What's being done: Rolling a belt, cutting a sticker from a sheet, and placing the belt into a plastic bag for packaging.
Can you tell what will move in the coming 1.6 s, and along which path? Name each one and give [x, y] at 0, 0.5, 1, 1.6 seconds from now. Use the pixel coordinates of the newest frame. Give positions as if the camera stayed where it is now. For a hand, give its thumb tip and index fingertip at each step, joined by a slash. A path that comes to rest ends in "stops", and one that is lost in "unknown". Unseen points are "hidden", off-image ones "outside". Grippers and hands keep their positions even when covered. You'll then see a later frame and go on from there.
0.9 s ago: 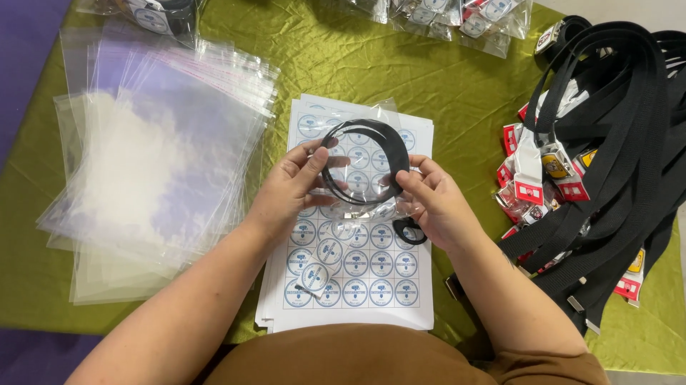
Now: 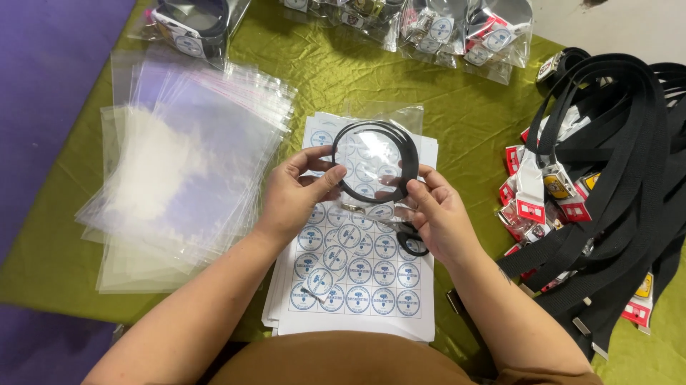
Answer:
coiled black belt in clear plastic bag: [374, 164] [222, 2] outside [189, 4]
left hand: [346, 169]/[334, 151] outside outside outside
right hand: [407, 182]/[399, 164] [423, 175]/[422, 154] [410, 178]/[409, 160] [410, 174]/[408, 158]

